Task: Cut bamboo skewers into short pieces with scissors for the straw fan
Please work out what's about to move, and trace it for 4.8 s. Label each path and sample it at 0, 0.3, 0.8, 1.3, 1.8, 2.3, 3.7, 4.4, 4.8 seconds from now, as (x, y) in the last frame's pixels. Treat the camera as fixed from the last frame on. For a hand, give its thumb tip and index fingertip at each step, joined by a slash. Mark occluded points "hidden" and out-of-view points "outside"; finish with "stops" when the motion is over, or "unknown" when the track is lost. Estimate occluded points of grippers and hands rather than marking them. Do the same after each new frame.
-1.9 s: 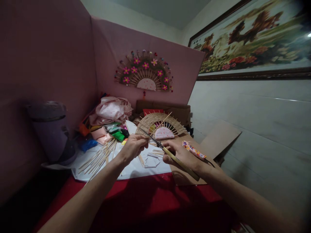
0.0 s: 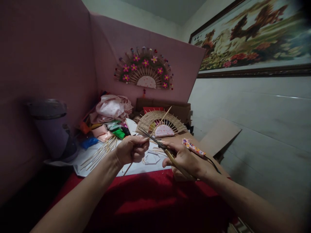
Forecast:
gold-handled scissors: (168, 153) (168, 152) (165, 153) (155, 154) (157, 157) stops
long bamboo skewer: (148, 138) (150, 135) (149, 136) (140, 127) (149, 133) (149, 134) hidden hidden hidden
long bamboo skewer: hidden hidden hidden hidden hidden hidden (134, 140) (134, 139) (139, 129)
short bamboo stick: hidden hidden hidden hidden hidden hidden hidden (122, 143) (130, 141)
left hand: (148, 138)/(143, 148) (151, 137)/(148, 146) (148, 136)/(147, 146) (142, 128)/(142, 137) (149, 135)/(145, 144) (149, 137)/(144, 145) (116, 135)/(116, 138) (126, 124)/(128, 130) (135, 128)/(132, 132)
right hand: (161, 161)/(158, 147) (160, 158)/(159, 151) (157, 157)/(157, 152) (159, 158)/(159, 155) (154, 133)/(152, 127) (152, 136)/(154, 137) (137, 146)/(140, 146) (140, 144)/(140, 146) (140, 139)/(142, 142)

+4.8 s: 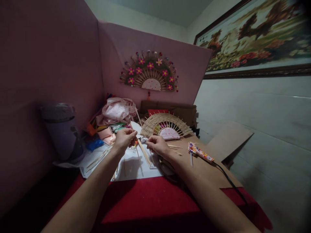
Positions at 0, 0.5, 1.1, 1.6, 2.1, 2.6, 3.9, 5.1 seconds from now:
gold-handled scissors: (164, 166) (164, 166) hidden hidden hidden hidden (179, 159) (175, 155)
long bamboo skewer: (144, 132) (149, 131) (146, 132) (147, 132) (146, 130) (146, 131) (147, 132) (154, 139)
short bamboo stick: (135, 144) (142, 148) (145, 152) (145, 151) (146, 150) (145, 151) hidden hidden
left hand: (141, 131)/(137, 135) (145, 131)/(143, 135) (151, 136)/(150, 137) (150, 135)/(151, 137) (150, 133)/(152, 136) (152, 133)/(149, 140) (152, 134)/(149, 140) (156, 139)/(153, 147)
right hand: (145, 142)/(147, 145) (146, 144)/(147, 145) (143, 153)/(144, 154) (143, 154)/(145, 155) (142, 154)/(145, 156) (143, 154)/(146, 155) (174, 167)/(174, 158) (167, 161)/(168, 151)

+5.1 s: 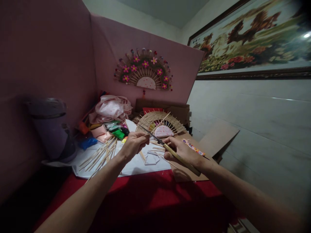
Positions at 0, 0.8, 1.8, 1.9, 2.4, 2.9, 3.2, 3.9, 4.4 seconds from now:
gold-handled scissors: (169, 149) (165, 148) (166, 150) (166, 150) (167, 152) (165, 154) (164, 155) (157, 155) (152, 159)
long bamboo skewer: (149, 135) (147, 134) (147, 137) (148, 137) (148, 137) (148, 136) (148, 136) (135, 127) (144, 133)
left hand: (151, 135)/(147, 143) (146, 137)/(147, 143) (148, 137)/(145, 144) (148, 137)/(144, 145) (148, 138)/(145, 145) (147, 139)/(146, 146) (146, 140)/(145, 144) (134, 127)/(134, 137) (144, 133)/(142, 143)
right hand: (161, 156)/(162, 147) (157, 152)/(159, 145) (158, 156)/(161, 149) (158, 158)/(161, 150) (157, 159)/(162, 151) (155, 157)/(161, 154) (154, 158)/(160, 153) (159, 158)/(159, 155) (153, 145)/(155, 147)

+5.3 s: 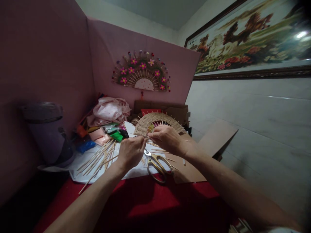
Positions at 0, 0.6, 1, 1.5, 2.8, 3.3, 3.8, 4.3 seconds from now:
long bamboo skewer: hidden hidden hidden (134, 144) (143, 124) (141, 126) (138, 127) (139, 127)
short bamboo stick: hidden hidden hidden hidden (115, 134) (136, 146) stops
left hand: (147, 139)/(142, 146) (150, 141)/(146, 151) (132, 133)/(132, 141) (114, 140)/(113, 140) (118, 118)/(116, 124) (142, 134)/(138, 135) (142, 135)/(139, 134) (143, 134)/(141, 135)
right hand: (151, 138)/(152, 141) (152, 141)/(151, 143) (157, 142)/(156, 144) (139, 149)/(140, 150) (142, 144)/(143, 144) (138, 152)/(139, 150) (138, 153)/(138, 151) (137, 155)/(137, 155)

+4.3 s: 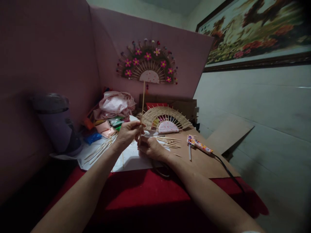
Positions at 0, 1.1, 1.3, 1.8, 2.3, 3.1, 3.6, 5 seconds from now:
gold-handled scissors: (158, 168) (158, 168) (158, 168) hidden hidden hidden (153, 147) (167, 126)
long bamboo skewer: (142, 120) (140, 119) (141, 119) (140, 119) (138, 119) (139, 119) (137, 120) (147, 126)
left hand: (146, 126)/(144, 128) (144, 124)/(142, 130) (145, 124)/(142, 131) (144, 122)/(143, 129) (142, 122)/(140, 130) (143, 123)/(141, 129) (141, 122)/(140, 128) (149, 126)/(144, 136)
right hand: (140, 148)/(140, 147) (138, 147)/(138, 149) (138, 147)/(139, 149) (138, 148)/(137, 150) (138, 147)/(137, 149) (140, 149)/(139, 148) (162, 161)/(158, 155) (166, 154)/(165, 144)

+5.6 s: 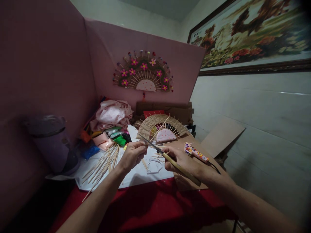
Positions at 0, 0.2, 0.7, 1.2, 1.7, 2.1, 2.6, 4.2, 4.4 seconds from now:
gold-handled scissors: (167, 157) (167, 157) (166, 157) (165, 158) (165, 159) (166, 159) (166, 162) (165, 161) (159, 161)
long bamboo skewer: (147, 144) (147, 144) (147, 144) (145, 143) (145, 145) (146, 144) (147, 145) hidden (136, 139)
left hand: (149, 146)/(145, 153) (148, 145)/(145, 152) (146, 147)/(143, 154) (147, 146)/(142, 152) (145, 148)/(140, 155) (148, 145)/(143, 154) (143, 151)/(144, 155) unknown
right hand: (161, 166)/(161, 156) (161, 165)/(161, 157) (159, 164)/(161, 158) (160, 163)/(161, 158) (157, 169)/(162, 160) (158, 166)/(162, 160) (156, 165)/(163, 162) (158, 165)/(161, 162) (163, 167)/(161, 164)

